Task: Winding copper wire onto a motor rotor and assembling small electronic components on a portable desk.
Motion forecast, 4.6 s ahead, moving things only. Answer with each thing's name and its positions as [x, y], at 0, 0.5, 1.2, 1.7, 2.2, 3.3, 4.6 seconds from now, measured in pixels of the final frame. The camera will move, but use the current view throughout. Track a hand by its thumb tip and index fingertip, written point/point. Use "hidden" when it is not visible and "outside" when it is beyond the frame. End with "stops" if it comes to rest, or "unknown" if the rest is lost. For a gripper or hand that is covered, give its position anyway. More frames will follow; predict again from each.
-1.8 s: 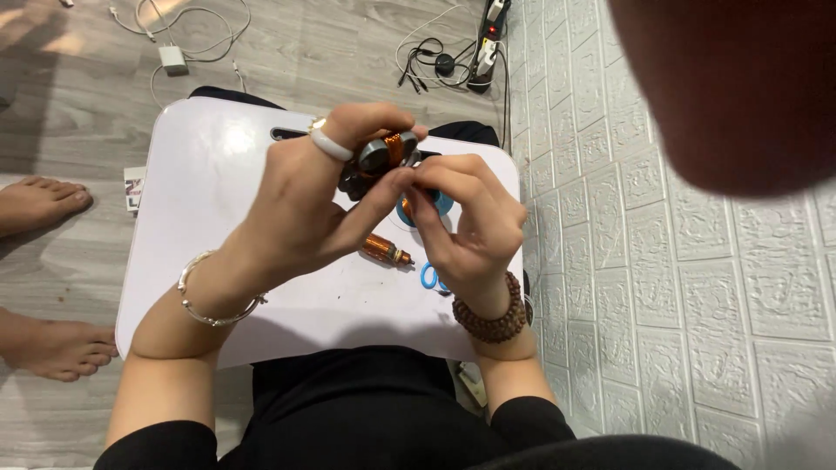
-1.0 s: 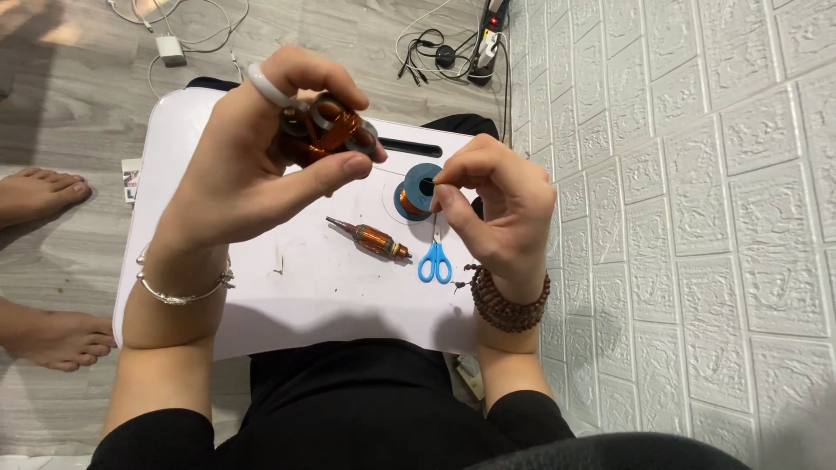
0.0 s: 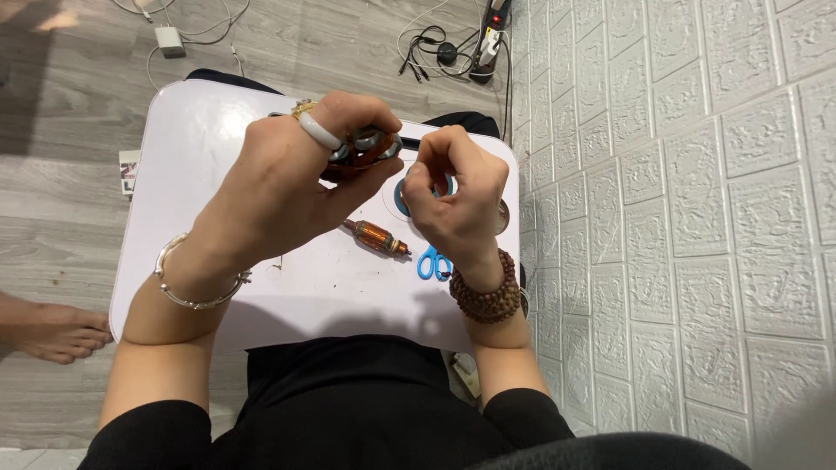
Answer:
metal ring cluster wound with copper: [361, 150] [295, 118] [288, 114] [330, 175] [354, 188] [367, 168] [306, 159]
thin copper wire strand: [410, 161] [411, 122] [442, 118] [425, 151] [401, 197] [400, 167] [376, 174]
left hand: [390, 159]/[384, 133] [348, 121]/[311, 84] [342, 119]/[305, 79] [378, 193]/[360, 155] [395, 198]/[379, 172] [387, 180]/[389, 150] [334, 176]/[328, 147]
right hand: [423, 165]/[426, 174] [484, 115]/[484, 130] [558, 109]/[553, 123] [496, 155]/[490, 150] [406, 196]/[410, 194] [395, 168]/[409, 179] [425, 175]/[432, 184]

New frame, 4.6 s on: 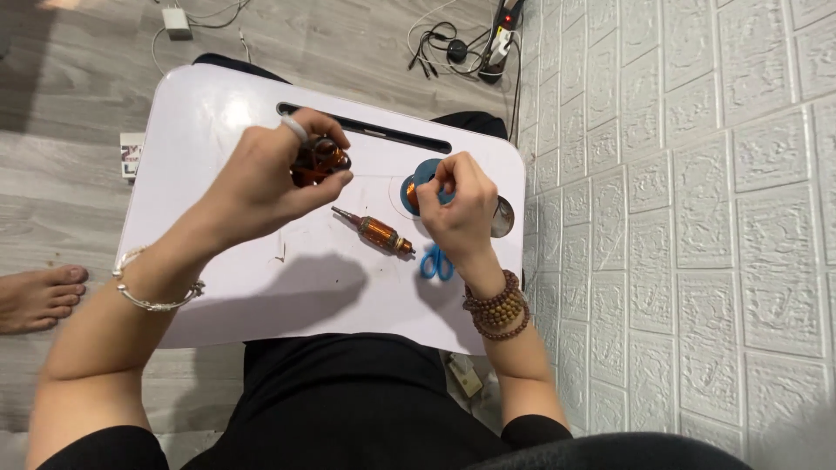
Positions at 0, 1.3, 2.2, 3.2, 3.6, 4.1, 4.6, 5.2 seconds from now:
metal ring cluster wound with copper: [319, 159] [296, 157] [353, 204] [372, 207] [369, 206] [340, 186] [324, 171] [344, 184]
thin copper wire strand: [387, 176] [400, 183] [375, 221] [387, 219] [382, 223] [384, 222] [378, 211] [369, 195]
left hand: [347, 178]/[341, 148] [322, 174]/[317, 150] [349, 217]/[380, 180] [355, 205]/[386, 187] [368, 235]/[377, 191] [362, 210]/[362, 166] [341, 184]/[337, 161] [359, 196]/[355, 174]
right hand: [436, 179]/[443, 189] [496, 193]/[496, 198] [379, 227]/[375, 223] [391, 221]/[388, 219] [390, 230]/[383, 226] [408, 231]/[399, 231] [455, 245]/[444, 223] [367, 197]/[374, 193]

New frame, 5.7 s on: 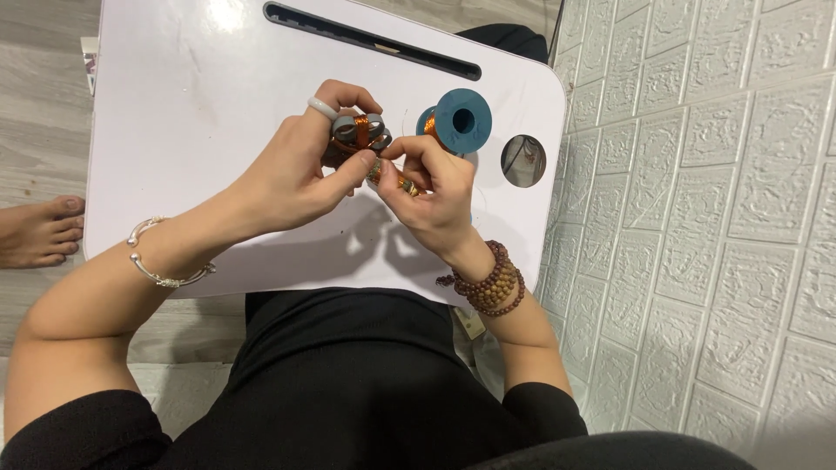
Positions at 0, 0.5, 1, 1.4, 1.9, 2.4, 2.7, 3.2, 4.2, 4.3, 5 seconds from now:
metal ring cluster wound with copper: [358, 138] [355, 138] [338, 120] [315, 102] [300, 80] [282, 45] [250, 29] [229, 20] [372, 138] [372, 139] [339, 118]
thin copper wire strand: [379, 157] [384, 162] [392, 152] [397, 124] [408, 106] [429, 90] [435, 79] [437, 78] hidden hidden [389, 155]
left hand: [371, 154]/[376, 117] [367, 153]/[373, 116] [353, 135]/[354, 96] [328, 117]/[328, 74] [310, 96]/[310, 47] [304, 59]/[293, 10] [273, 37]/outside [247, 26]/outside [363, 139]/[396, 100] [353, 134]/[394, 95] [364, 139]/[364, 89]
right hand: [384, 161]/[387, 158] [399, 166]/[400, 166] [429, 151]/[430, 152] [461, 132]/[461, 136] [490, 118]/[491, 121] [537, 104]/[537, 109] [556, 107]/[557, 109] [580, 114]/[578, 116] [426, 152]/[425, 129] [394, 159]/[397, 140] [414, 168]/[405, 173]

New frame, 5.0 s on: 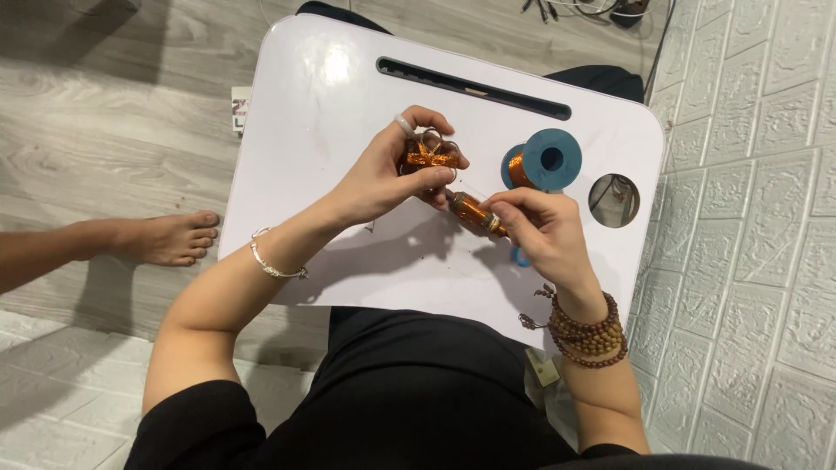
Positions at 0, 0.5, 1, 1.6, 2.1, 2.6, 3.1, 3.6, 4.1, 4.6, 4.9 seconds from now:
metal ring cluster wound with copper: [428, 157] [426, 142] [446, 172] [454, 183] [439, 188] [405, 159] [382, 137] [368, 114] [349, 95] [319, 83] [311, 73]
thin copper wire strand: [470, 191] [460, 190] [458, 191] [467, 197] [468, 196] [469, 175] [468, 157] [484, 146] [490, 139] [497, 132] [496, 128]
left hand: [450, 176]/[452, 132] [423, 148]/[440, 110] [448, 179]/[470, 152] [452, 188]/[473, 168] [455, 193]/[464, 176] [418, 154]/[425, 141] [388, 135]/[391, 115] [375, 118]/[375, 98] [355, 102]/[356, 81] [327, 83]/[323, 67] [317, 78]/[315, 58]
right hand: [493, 203]/[484, 208] [482, 209]/[469, 206] [459, 204]/[457, 189] [472, 200]/[473, 202] [482, 202]/[483, 213] [520, 189]/[522, 201] [561, 179]/[562, 188] [612, 172]/[609, 176] [651, 170]/[652, 178] [686, 175]/[682, 182] [706, 175]/[696, 180]

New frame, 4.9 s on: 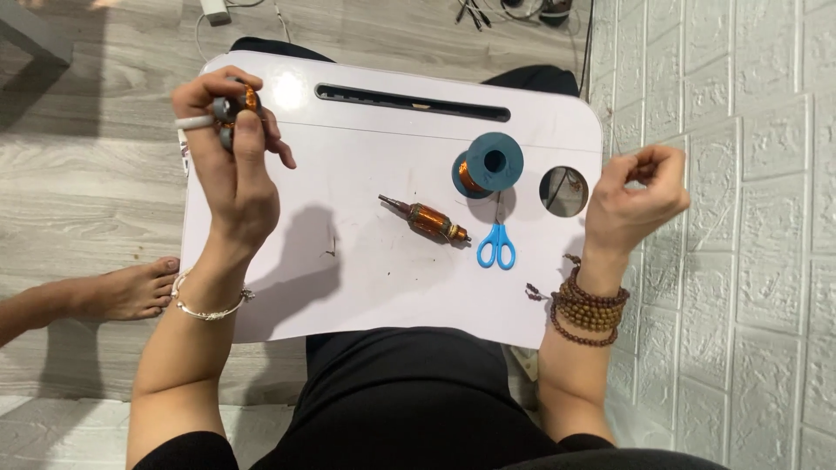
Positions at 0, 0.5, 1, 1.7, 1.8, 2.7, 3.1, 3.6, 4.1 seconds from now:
metal ring cluster wound with copper: [238, 112] [179, 95] [357, 182] [367, 179] [369, 182] [379, 183] [373, 183] [356, 173] [357, 184]
thin copper wire strand: [441, 138] hidden hidden [401, 193] [406, 195] [403, 199] [409, 196] [403, 193] [410, 197]
left hand: [245, 116]/[239, 97] [190, 88]/[185, 75] [376, 187]/[382, 162] [386, 192]/[388, 141] [390, 195]/[395, 165] [399, 201]/[395, 169] [403, 212]/[383, 173] [390, 195]/[392, 165] [384, 197]/[390, 172]
right hand: [639, 158]/[631, 164] [715, 167]/[704, 171] [445, 195]/[426, 166] [419, 197]/[411, 194] [421, 200]/[414, 200] [403, 209]/[398, 205] [414, 198]/[411, 195] [415, 198]/[414, 194] [424, 200]/[424, 203]

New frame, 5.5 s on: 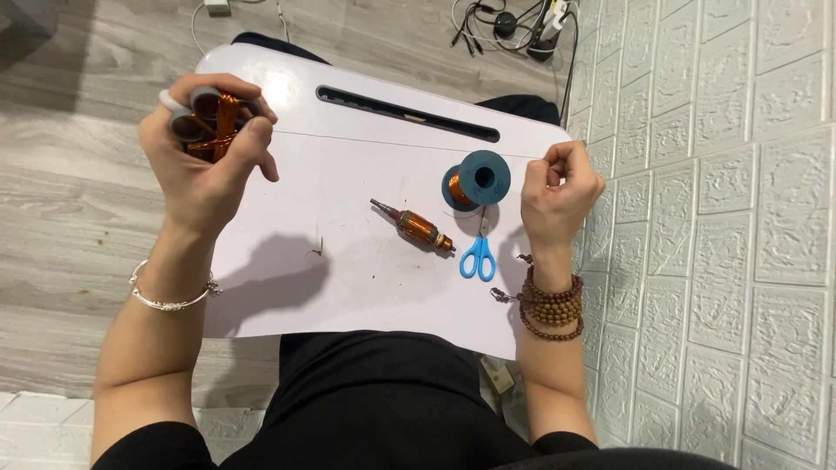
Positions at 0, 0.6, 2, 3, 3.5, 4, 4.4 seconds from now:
metal ring cluster wound with copper: [213, 124] [204, 106] [124, 59] [344, 171] [351, 166] [343, 155] [341, 161]
thin copper wire strand: [405, 145] [412, 124] hidden hidden [387, 215] [407, 187] [405, 184]
left hand: [265, 115]/[254, 99] [249, 94]/[238, 83] [169, 39]/[148, 21] [381, 186]/[383, 156] [361, 164]/[378, 156] [362, 153]/[337, 136] [366, 151]/[351, 140]
right hand: [545, 162]/[543, 172] [583, 151]/[577, 158] [618, 149]/[616, 155] [483, 191]/[461, 203] [403, 215]/[392, 223] [442, 200]/[432, 206] [447, 195]/[436, 200]

